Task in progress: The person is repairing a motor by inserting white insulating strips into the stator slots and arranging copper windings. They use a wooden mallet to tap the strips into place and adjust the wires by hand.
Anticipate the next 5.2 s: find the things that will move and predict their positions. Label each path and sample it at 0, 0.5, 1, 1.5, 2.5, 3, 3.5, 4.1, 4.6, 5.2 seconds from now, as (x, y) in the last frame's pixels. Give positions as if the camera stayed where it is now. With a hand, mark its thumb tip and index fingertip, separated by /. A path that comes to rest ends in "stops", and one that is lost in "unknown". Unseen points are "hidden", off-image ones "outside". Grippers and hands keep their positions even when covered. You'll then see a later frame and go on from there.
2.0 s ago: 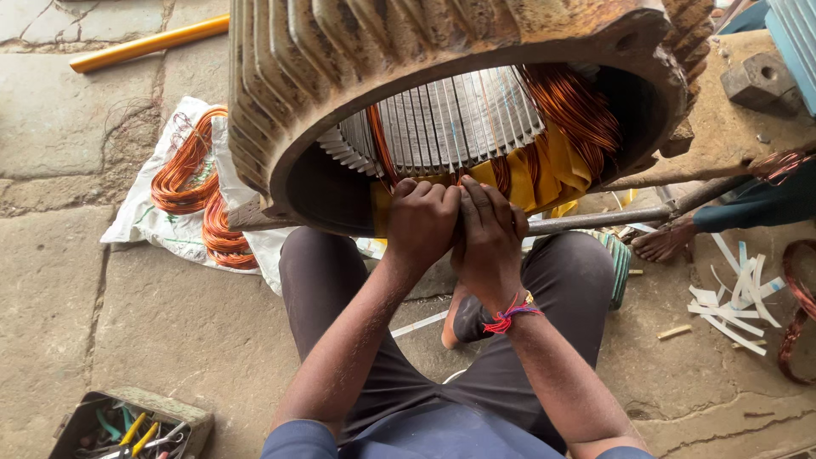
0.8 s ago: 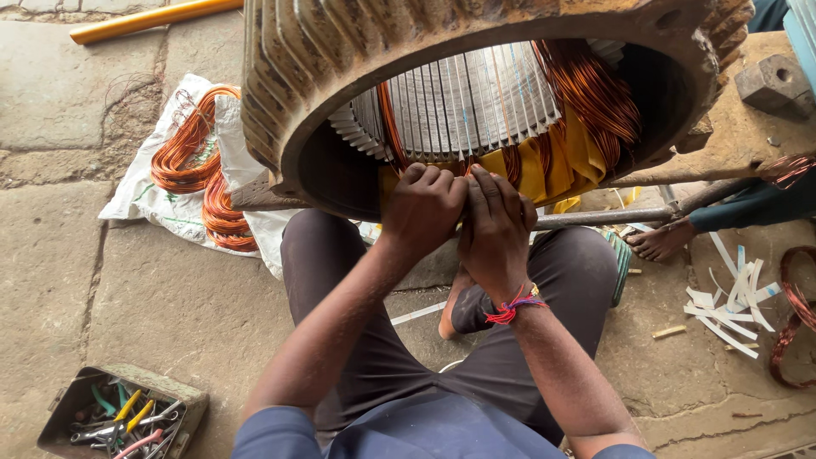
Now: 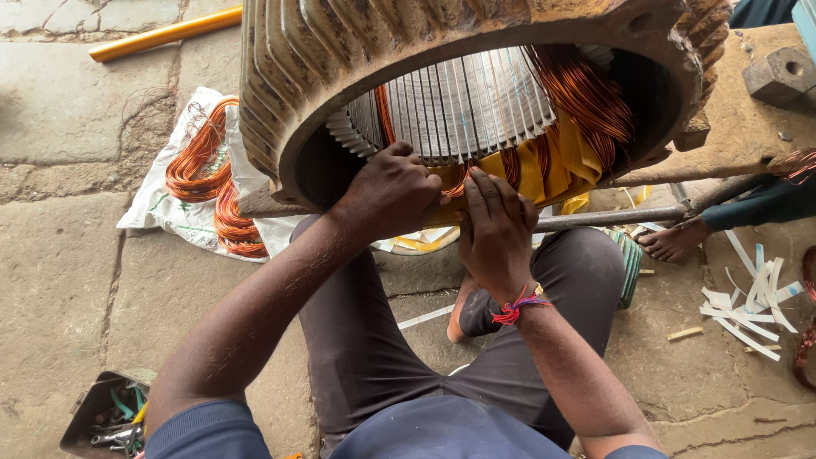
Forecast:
copper wire coil: (388, 131) (395, 147) (392, 152) (396, 151) (391, 131) (397, 117) (393, 173) stops
white insulating strip: hidden hidden hidden hidden hidden hidden hidden hidden (515, 291) (447, 323)
white insulating strip: hidden hidden hidden hidden hidden hidden hidden hidden (482, 319) (444, 329)
left hand: (448, 200)/(419, 201) (459, 197)/(452, 198) (457, 199)/(454, 197) (455, 202)/(452, 198) (450, 208)/(434, 202) (447, 209)/(421, 194) (446, 265)/(444, 259) (433, 230)/(430, 227) (428, 347)/(425, 341) (383, 358)/(380, 352)
right hand: (463, 213)/(468, 178) (469, 213)/(469, 180) (465, 211)/(466, 185) (462, 213)/(464, 184) (466, 217)/(470, 185) (460, 179)/(450, 170) (645, 309)/(634, 309) (632, 299)/(624, 298) (512, 299)/(463, 311) (514, 341)/(500, 311)

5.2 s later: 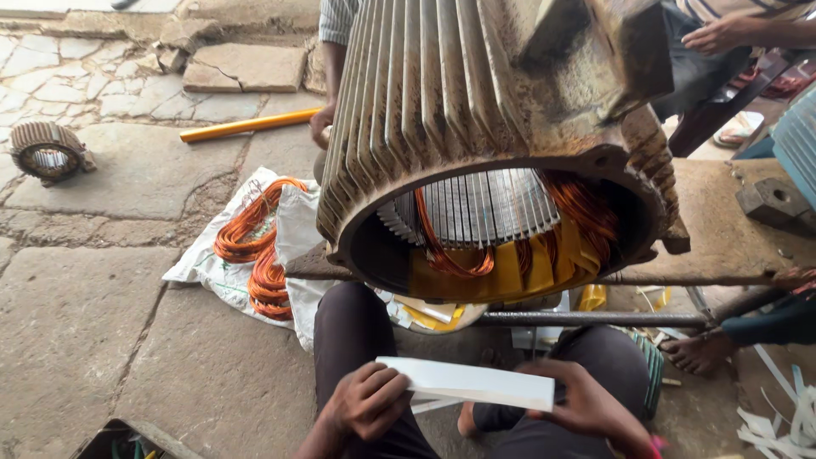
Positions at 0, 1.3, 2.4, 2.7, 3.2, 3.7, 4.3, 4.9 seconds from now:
copper wire coil: (436, 250) (521, 214) (535, 208) (529, 213) (525, 215) (512, 229) stops
white insulating strip: (469, 380) (481, 329) (466, 257) (460, 253) (457, 232) (458, 211) (459, 196) (465, 208)
white insulating strip: (465, 385) (546, 217) (580, 194) (577, 209) (569, 218) (437, 241) (427, 279) (412, 278)
left hand: (407, 400)/(406, 392) (550, 279)/(543, 228) (570, 279)/(552, 234) (567, 280)/(551, 242) (563, 286)/(554, 250) (431, 264)/(430, 264) (405, 259)/(433, 264) (448, 307)/(422, 270)
right hand: (530, 411)/(519, 380) (515, 288)/(532, 281) (461, 230)/(471, 202) (454, 212)/(461, 194) (442, 215)/(446, 196) (466, 194)/(473, 185) (451, 231)/(455, 211) (484, 299)/(486, 290)

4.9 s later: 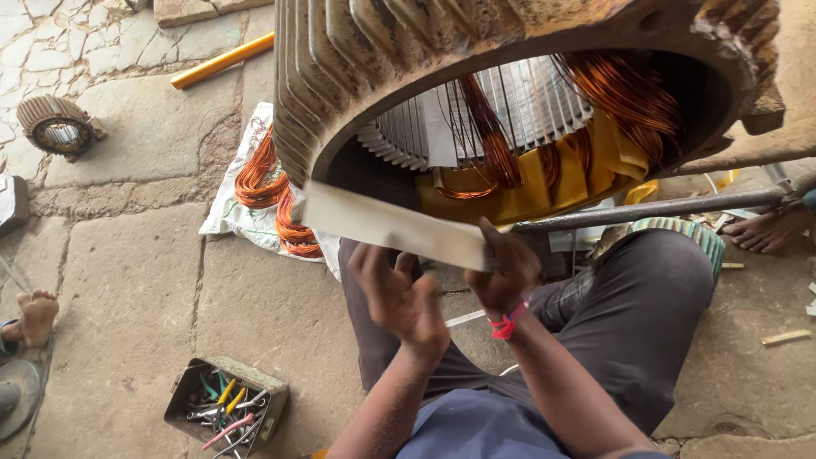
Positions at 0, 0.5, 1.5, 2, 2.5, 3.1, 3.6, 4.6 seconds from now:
copper wire coil: (498, 156) (498, 156) (498, 156) (498, 156) (498, 156) (490, 144) (487, 146) (437, 131)
white insulating strip: (395, 227) (431, 195) (429, 195) (433, 184) (432, 175) (431, 95) (423, 107) (407, 132)
left hand: (430, 268)/(393, 227) (443, 191)/(441, 186) (431, 158)/(419, 181) (425, 151)/(416, 175) (435, 139)/(424, 156) (446, 147)/(432, 104) (429, 106)/(425, 65) (480, 194)/(477, 155)
right hand: (483, 234)/(483, 223) (470, 271)/(458, 253) (453, 289)/(462, 240) (459, 193)/(461, 146) (448, 161)/(445, 132) (456, 151)/(461, 122) (464, 157)/(467, 134) (485, 194)/(487, 169)

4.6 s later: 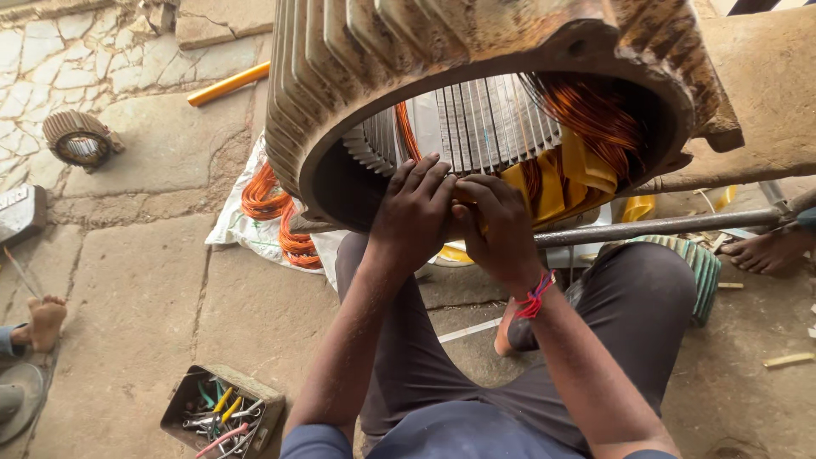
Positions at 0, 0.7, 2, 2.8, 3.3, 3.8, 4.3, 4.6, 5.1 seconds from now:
copper wire coil: (412, 147) (413, 178) (440, 150) (414, 168) (418, 166) (420, 166) (417, 166) (421, 170) (424, 169)
left hand: (454, 205)/(452, 170) (422, 202)/(401, 174) (420, 190)/(402, 174) (427, 195)/(411, 188) (440, 188)/(405, 175) (426, 187)/(416, 182) (426, 185)/(410, 178) (426, 188)/(410, 179) (430, 192)/(420, 193)
right hand: (457, 206)/(458, 182) (448, 200)/(448, 193) (451, 174)/(451, 181) (432, 193)/(416, 155) (441, 192)/(425, 154) (431, 188)/(429, 147) (422, 190)/(424, 155) (424, 189)/(421, 163) (430, 191)/(424, 164)

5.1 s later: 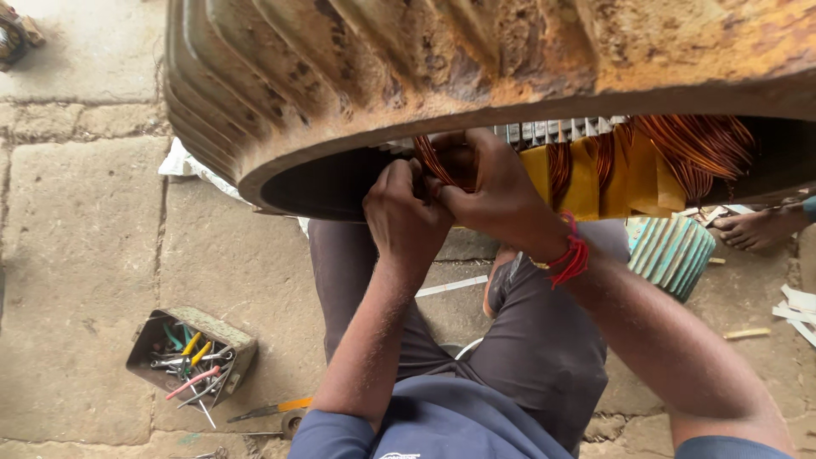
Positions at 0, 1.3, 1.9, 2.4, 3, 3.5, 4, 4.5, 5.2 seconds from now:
copper wire coil: (431, 162) (428, 169) (430, 173) (426, 166) (416, 171) (392, 159) (416, 179) (427, 177) (428, 176)
left hand: (434, 182)/(421, 183) (438, 183)/(419, 169) (427, 178)/(417, 178) (427, 176)/(416, 192) (405, 183)/(395, 169) (419, 189)/(422, 163) (422, 194)/(410, 190) (427, 191)/(418, 187) (414, 176)/(413, 175)
right hand: (436, 187)/(429, 150) (446, 196)/(445, 149) (447, 199)/(446, 150) (450, 195)/(450, 144) (433, 206)/(428, 157) (419, 216)/(429, 152) (447, 206)/(438, 156) (451, 213)/(437, 160) (450, 219)/(441, 176)

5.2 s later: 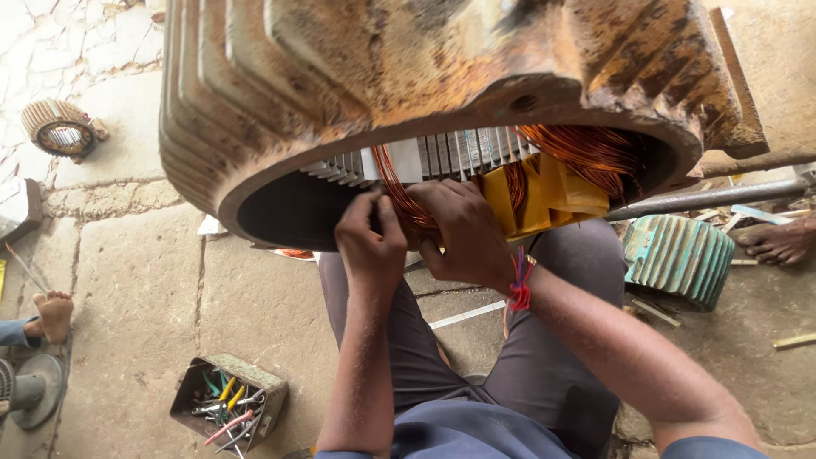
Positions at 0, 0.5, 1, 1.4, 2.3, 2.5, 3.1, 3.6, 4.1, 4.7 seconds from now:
copper wire coil: (399, 195) (384, 181) (381, 182) (376, 170) (379, 175) (379, 177) (372, 171) (371, 173) (375, 173) (380, 177)
right hand: (422, 230)/(408, 193) (424, 224)/(411, 204) (420, 225)/(411, 213) (426, 221)/(418, 209) (404, 190)/(394, 165) (408, 192)/(396, 164) (404, 199)/(397, 169) (405, 200)/(392, 175) (398, 199)/(398, 172) (400, 203)/(388, 178)

